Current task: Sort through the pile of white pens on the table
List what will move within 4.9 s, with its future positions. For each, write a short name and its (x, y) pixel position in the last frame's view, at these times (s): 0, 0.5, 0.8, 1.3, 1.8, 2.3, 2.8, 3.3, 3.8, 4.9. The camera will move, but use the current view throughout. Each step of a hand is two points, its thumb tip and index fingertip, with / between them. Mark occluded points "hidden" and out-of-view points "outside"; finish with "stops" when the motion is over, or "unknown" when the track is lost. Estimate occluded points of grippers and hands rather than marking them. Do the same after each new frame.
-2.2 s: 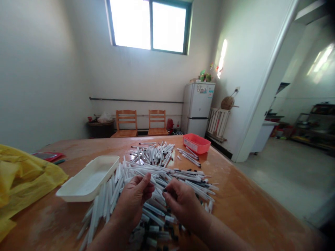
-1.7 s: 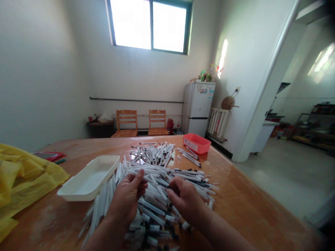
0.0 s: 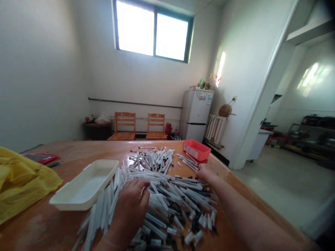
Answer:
white pen: hidden (165, 180) (154, 195) (156, 196) (163, 200) (150, 197) (166, 196) (161, 190) stops
left hand: (146, 190)/(151, 186) (141, 176)/(144, 172) (141, 177)/(146, 175) (145, 177)/(147, 183) (154, 181)/(157, 186) (138, 175)/(138, 179) (160, 187)/(162, 192) (149, 182)/(151, 183) stops

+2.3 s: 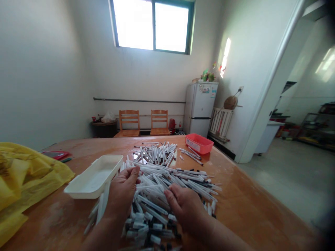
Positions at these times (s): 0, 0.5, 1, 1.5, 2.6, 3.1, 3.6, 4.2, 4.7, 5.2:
white pen: (151, 186) (165, 185) (160, 180) (159, 180) (159, 181) (159, 182) (154, 180) (136, 176) hidden hidden
left hand: (139, 167)/(140, 171) (160, 177)/(163, 182) (150, 173)/(151, 174) (148, 173)/(149, 174) (148, 173)/(149, 175) (147, 173)/(148, 175) (145, 171)/(145, 174) (148, 174)/(148, 169) (151, 185)/(158, 175) (156, 183)/(159, 179)
right hand: (168, 194)/(172, 204) (167, 193)/(169, 200) (174, 181)/(169, 196) (171, 185)/(170, 194) (168, 187)/(171, 192) (171, 192)/(173, 194) (172, 190)/(172, 191) (184, 178)/(184, 178) (202, 160)/(202, 162) (198, 165)/(200, 165)

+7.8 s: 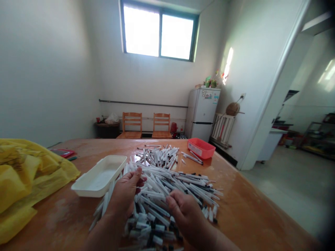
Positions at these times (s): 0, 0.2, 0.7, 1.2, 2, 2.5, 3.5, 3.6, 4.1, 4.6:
white pen: (153, 194) (162, 183) (168, 184) (164, 181) (164, 180) (163, 180) (160, 179) (138, 170) hidden hidden
left hand: (144, 169)/(144, 176) (152, 172)/(154, 174) (166, 180)/(168, 181) (156, 172)/(156, 173) (156, 173)/(155, 175) (156, 173)/(155, 175) (152, 172)/(150, 173) (144, 169)/(142, 170) (155, 181)/(159, 172) (157, 189)/(167, 180)
right hand: (169, 198)/(173, 209) (173, 188)/(174, 199) (171, 190)/(170, 195) (177, 181)/(172, 195) (175, 182)/(173, 193) (174, 183)/(173, 190) (176, 184)/(177, 186) (179, 182)/(180, 185) (188, 177)/(186, 176) (203, 158)/(202, 158)

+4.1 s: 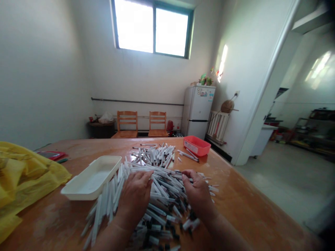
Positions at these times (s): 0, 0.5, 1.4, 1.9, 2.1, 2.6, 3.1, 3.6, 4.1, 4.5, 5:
white pen: (188, 155) (188, 155) (179, 159) (178, 157) (165, 164) (156, 185) (159, 184) (159, 184) (158, 189) (158, 180) (164, 184)
left hand: (151, 181)/(155, 172) (153, 190)/(163, 180) (157, 185)/(162, 183) (153, 182)/(158, 177) (148, 173)/(148, 166) (146, 171)/(154, 169) (150, 172)/(153, 178) (148, 172)/(154, 168) (149, 172)/(150, 180) (145, 173)/(145, 175) (159, 179)/(161, 183)
right hand: (184, 177)/(182, 175) (199, 156)/(198, 157) (188, 164)/(185, 163) (185, 160)/(184, 158) (179, 169)/(177, 167) (168, 186)/(162, 198) (165, 193)/(168, 203) (170, 186)/(166, 198) (165, 195)/(168, 203) (170, 189)/(170, 193) (171, 182)/(167, 190)

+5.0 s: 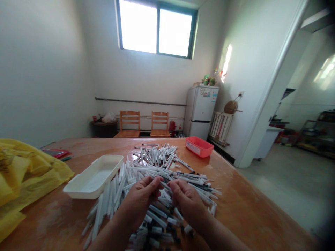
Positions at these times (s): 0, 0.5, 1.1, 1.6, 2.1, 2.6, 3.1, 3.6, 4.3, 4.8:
white pen: (165, 185) (161, 181) (160, 181) (159, 181) (157, 181) (128, 168) hidden hidden hidden hidden
white pen: (184, 165) (184, 165) (184, 165) (184, 165) (184, 165) (184, 165) (184, 165) (184, 165) (180, 161) (160, 189)
left hand: (160, 180)/(162, 183) (152, 175)/(153, 177) (152, 174)/(152, 177) (152, 174)/(151, 177) (149, 174)/(149, 175) (130, 166)/(129, 167) (150, 183)/(155, 175) (150, 190)/(159, 181) (156, 186)/(163, 181) (147, 171)/(153, 169)
right hand: (173, 183)/(168, 191) (172, 184)/(172, 198) (172, 182)/(170, 194) (170, 186)/(171, 190) (175, 189)/(176, 186) (179, 183)/(179, 188) (184, 180)/(182, 182) (191, 163)/(190, 164) (190, 166)/(191, 167) (165, 190)/(161, 199)

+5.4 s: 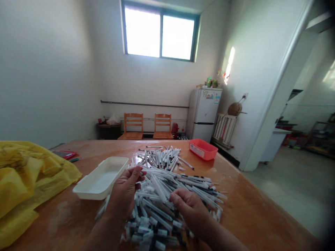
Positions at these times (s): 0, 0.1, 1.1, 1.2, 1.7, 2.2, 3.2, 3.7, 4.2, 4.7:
white pen: (158, 188) (160, 190) (168, 183) (167, 183) (165, 183) (166, 183) (165, 184) (157, 181) (132, 169) hidden
left hand: (140, 167)/(141, 169) (146, 171)/(147, 171) (158, 176)/(160, 175) (157, 175)/(158, 175) (155, 177)/(156, 177) (155, 177)/(155, 177) (155, 177)/(153, 178) (153, 176)/(151, 179) (141, 171)/(140, 171) (149, 194)/(155, 184)
right hand: (172, 197)/(176, 209) (174, 192)/(175, 203) (182, 182)/(175, 197) (180, 183)/(175, 199) (176, 189)/(178, 196) (178, 184)/(177, 198) (175, 190)/(177, 194) (180, 193)/(177, 186) (186, 190)/(185, 189) (156, 182)/(157, 176)

